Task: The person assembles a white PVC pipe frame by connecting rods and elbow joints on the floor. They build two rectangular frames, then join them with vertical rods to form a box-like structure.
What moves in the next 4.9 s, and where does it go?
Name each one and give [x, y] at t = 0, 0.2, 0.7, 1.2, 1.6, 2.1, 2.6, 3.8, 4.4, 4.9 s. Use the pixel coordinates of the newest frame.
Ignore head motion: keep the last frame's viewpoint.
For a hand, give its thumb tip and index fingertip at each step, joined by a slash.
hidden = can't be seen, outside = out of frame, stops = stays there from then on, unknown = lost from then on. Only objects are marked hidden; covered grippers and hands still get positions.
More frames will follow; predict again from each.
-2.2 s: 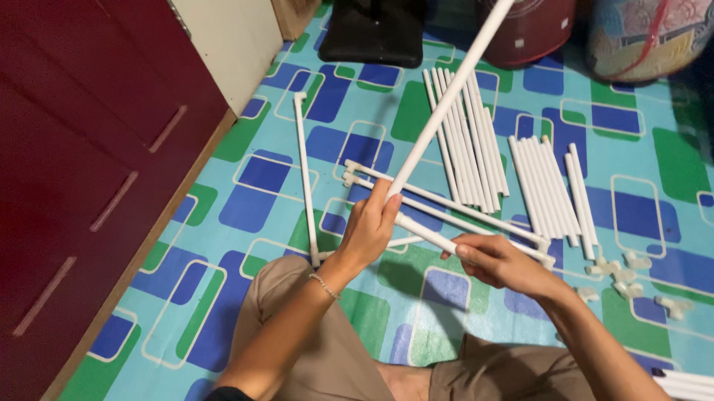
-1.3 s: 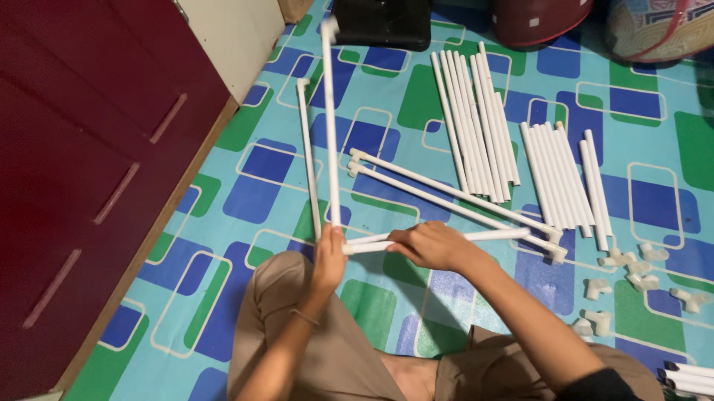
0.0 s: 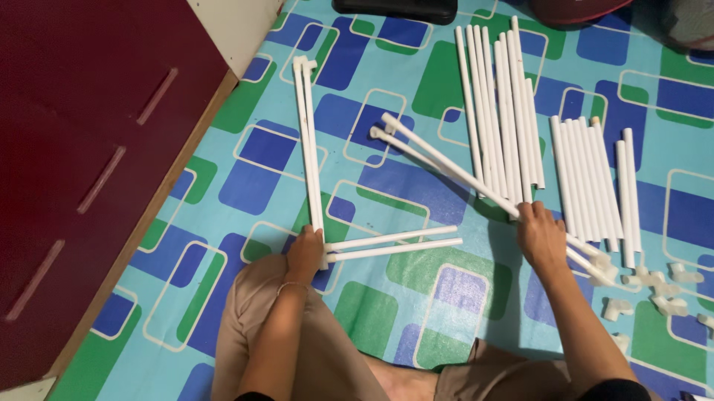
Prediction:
white pipe assembly with long rod, elbow joints and crossbar: [305, 162] [305, 162] [305, 162] [305, 162] [305, 162] [305, 162] [305, 162] [305, 162] [334, 168] [336, 173]
long white rod with end connectors: [491, 195] [512, 186] [537, 249] [468, 176] [439, 160] [457, 193] [485, 148] [490, 153] [482, 158] [481, 159]
long white rod with end connectors: [474, 189] [500, 189] [508, 254] [497, 240] [485, 183] [445, 163] [395, 118] [401, 129] stops
left hand: [320, 230]/[313, 236] [322, 232]/[309, 224] [390, 248]/[404, 199] [442, 279]/[437, 280] [457, 234]/[455, 241] [447, 219]/[453, 224] [405, 162]/[394, 162] [460, 264]/[460, 254] [474, 280]/[474, 272] [482, 284]/[483, 273]
right hand: [522, 217]/[522, 212] [540, 218]/[544, 207] [574, 270]/[570, 250] [599, 246]/[657, 225] [466, 235]/[459, 228] [455, 248]/[448, 222] [491, 215]/[484, 209] [498, 231]/[492, 220] [494, 239]/[492, 223] [498, 238]/[496, 221]

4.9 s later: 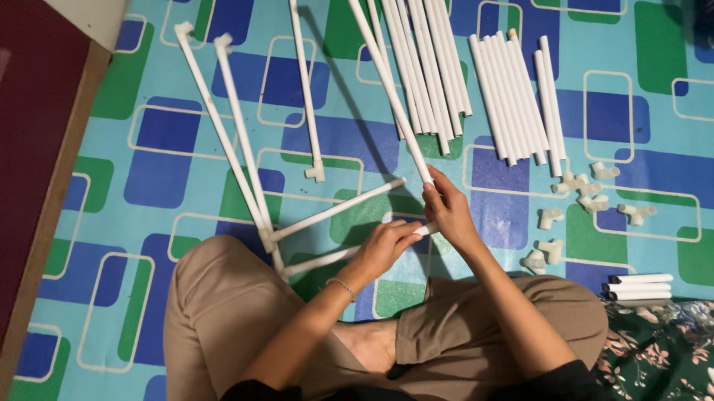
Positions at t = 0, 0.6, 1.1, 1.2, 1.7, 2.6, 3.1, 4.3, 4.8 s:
white pipe assembly with scuffed long rod, elbow joints and crossbar: [223, 134] [223, 134] [223, 134] [223, 134] [223, 134] [223, 134] [223, 134] [225, 129] [196, 111]
white pipe assembly with long rod, elbow joints and crossbar: [248, 150] [289, 122] [278, 126] [274, 130] [281, 128] [265, 125] [279, 144] stops
long white rod with end connectors: [396, 106] [445, 89] [439, 99] [435, 100] [446, 109] [414, 100] [426, 130] stops
long white rod with end connectors: [305, 84] [305, 84] [305, 84] [305, 84] [305, 84] [308, 62] [366, 76] [462, 92] [480, 133]
left hand: [418, 237]/[419, 225] [431, 212]/[420, 208] [429, 225]/[418, 218] [430, 228]/[422, 221] [427, 235]/[416, 223] [328, 146]/[318, 141] [412, 167]/[405, 162] [407, 246]/[392, 228] [411, 267]/[393, 249]
right hand: [427, 187]/[425, 168] [455, 157]/[449, 140] [446, 174]/[449, 186] [447, 177]/[451, 187] [450, 182]/[446, 200] [434, 186]/[439, 179] [408, 179]/[405, 160] [471, 179]/[463, 168] [477, 208]/[471, 197]

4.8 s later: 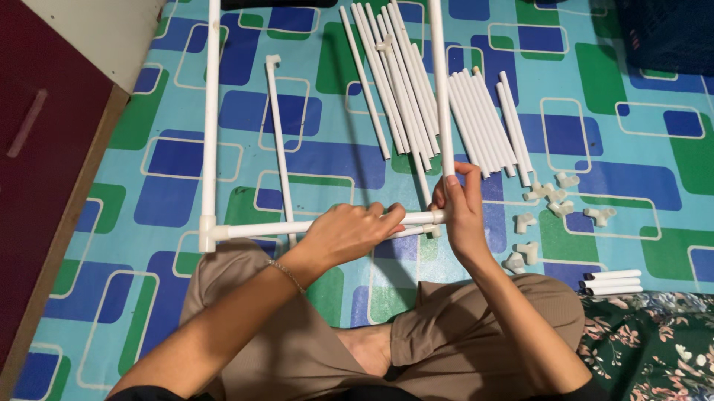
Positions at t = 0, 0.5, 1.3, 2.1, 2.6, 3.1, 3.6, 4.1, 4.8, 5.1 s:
white pipe assembly with scuffed long rod, elbow joints and crossbar: [211, 117] [219, 106] [212, 101] [258, 128] [261, 139] [268, 135] [267, 123] [269, 136] [278, 141] [298, 113]
white pipe assembly with long rod, elbow joints and crossbar: [280, 154] [280, 154] [280, 154] [280, 154] [280, 154] [280, 154] [280, 154] [280, 154] [282, 151] [302, 121]
long white rod with end connectors: [411, 139] [411, 139] [411, 139] [411, 139] [411, 139] [411, 139] [411, 139] [411, 139] [411, 138] [424, 154]
long white rod with end connectors: [442, 95] [462, 93] [472, 88] [428, 111] [430, 97] [422, 111] [424, 97] [412, 108] [412, 124] [427, 146]
left hand: [399, 228]/[384, 215] [411, 241]/[401, 225] [262, 189]/[273, 211] [273, 205]/[287, 225] [275, 204]/[286, 224] [280, 200]/[290, 219] [273, 195]/[285, 211] [281, 200]/[286, 213] [289, 212]/[278, 197] [278, 189]/[274, 170]
right hand: [451, 177]/[446, 170] [462, 191]/[458, 181] [480, 186]/[479, 175] [458, 199]/[450, 191] [453, 194]/[445, 181] [442, 196]/[434, 187] [439, 180]/[437, 189] [429, 184]/[429, 189] [420, 200]/[429, 182] [403, 229]/[419, 215]

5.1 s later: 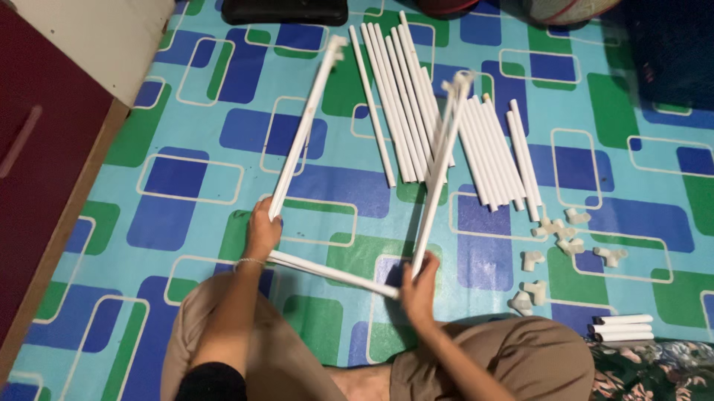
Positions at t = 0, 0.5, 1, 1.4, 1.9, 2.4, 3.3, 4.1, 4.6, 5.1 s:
white pipe assembly with scuffed long rod, elbow joints and crossbar: [301, 139] [309, 134] [307, 121] [268, 103] [197, 116] [182, 173] [193, 220] [180, 347] outside [199, 377]
white pipe assembly with long rod, elbow joints and crossbar: [305, 148] [312, 139] [304, 119] [263, 109] [209, 99] [181, 145] [166, 180] [184, 157] [162, 148] [114, 242]
long white rod with end connectors: [432, 187] [430, 196] [422, 187] [449, 130] [494, 88] [505, 126] [514, 166] [499, 145] [481, 93] [466, 114]
long white rod with end connectors: [436, 184] [435, 197] [427, 191] [463, 134] [515, 105] [530, 157] [546, 309] [569, 375] [593, 380] [568, 320]
left hand: [277, 216]/[274, 197] [274, 197]/[276, 180] [265, 184]/[266, 166] [263, 180]/[255, 159] [273, 169]/[251, 136] [186, 87]/[131, 24] outside outside outside outside
right hand: [407, 265]/[425, 251] [391, 269]/[412, 250] [401, 221]/[403, 217] [411, 213]/[418, 191] [444, 193]/[452, 164] [506, 150]/[547, 110] [603, 248]/[584, 222] [647, 348]/[623, 308] [681, 358]/[653, 310] [632, 277]/[620, 236]

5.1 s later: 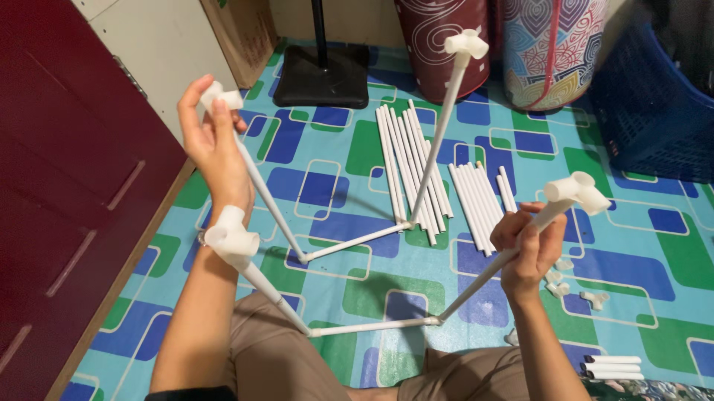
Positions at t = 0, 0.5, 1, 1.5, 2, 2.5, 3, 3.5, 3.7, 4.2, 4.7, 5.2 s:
white pipe assembly with scuffed long rod, elbow joints and crossbar: [273, 293] [273, 302] [270, 286] [292, 294] [294, 252] [266, 262] [324, 384] [354, 378] [345, 371] [352, 340] [339, 379] [340, 381]
white pipe assembly with long rod, elbow joints and crossbar: [261, 187] [254, 200] [253, 183] [218, 219] [233, 280] [257, 277] stops
long white rod with end connectors: [437, 143] [424, 146] [418, 140] [344, 124] [275, 174] [289, 177] stops
long white rod with end connectors: [502, 260] [503, 252] [499, 249] [497, 228] [490, 206] [484, 218] [488, 217] [462, 230] [450, 232] [450, 236] [464, 231] [467, 246]
left hand: [220, 101]/[211, 80] [206, 117]/[196, 97] [238, 119]/[253, 113] [153, 172]/[179, 185] [156, 255]/[178, 260] [279, 202]/[279, 191] [520, 235]/[503, 177] [518, 169]/[498, 195] [510, 158]/[498, 183] [503, 163]/[495, 173] [509, 165]/[496, 196] [503, 173]/[503, 184]
right hand: [530, 227]/[525, 207] [581, 229]/[576, 172] [597, 204]/[549, 164] [609, 178]/[551, 156] [572, 137]/[527, 127] [559, 167]/[524, 133] [582, 149]/[549, 153] [498, 155]/[485, 142] [487, 132]/[487, 128] [468, 102]/[483, 111] [512, 138]/[481, 113] [481, 136]/[488, 114]

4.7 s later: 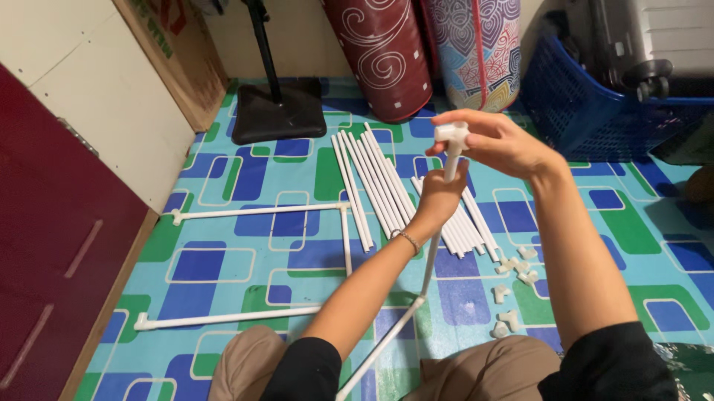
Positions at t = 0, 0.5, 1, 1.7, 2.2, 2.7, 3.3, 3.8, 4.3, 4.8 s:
white pipe assembly with scuffed long rod, elbow joints and crossbar: [344, 392] [345, 393] [331, 388] [297, 281] [295, 278] [301, 269] [322, 216] [338, 206] [333, 229] [345, 260]
long white rod with end connectors: [437, 228] [442, 242] [473, 215] [496, 221] [496, 239] [502, 242] [497, 207] [492, 188] [507, 217] [554, 258]
short white rod: hidden hidden hidden hidden hidden hidden hidden [440, 207] [453, 184] [550, 93]
left hand: [466, 164]/[461, 193] [462, 172]/[465, 182] [391, 221]/[427, 208] [258, 247]/[256, 218] [265, 212]/[262, 198] [250, 243]/[261, 222] [272, 164]/[285, 163] [307, 133]/[318, 141] [318, 131]/[331, 140] [349, 156]/[348, 161]
right hand: [461, 138]/[432, 121] [436, 141]/[439, 121] [478, 133]/[483, 114] [520, 142]/[537, 140] [549, 168]/[544, 156] [585, 201]/[557, 184] [457, 224]/[458, 223] [436, 247]/[444, 239] [493, 207]/[489, 207] [671, 186]/[657, 181]

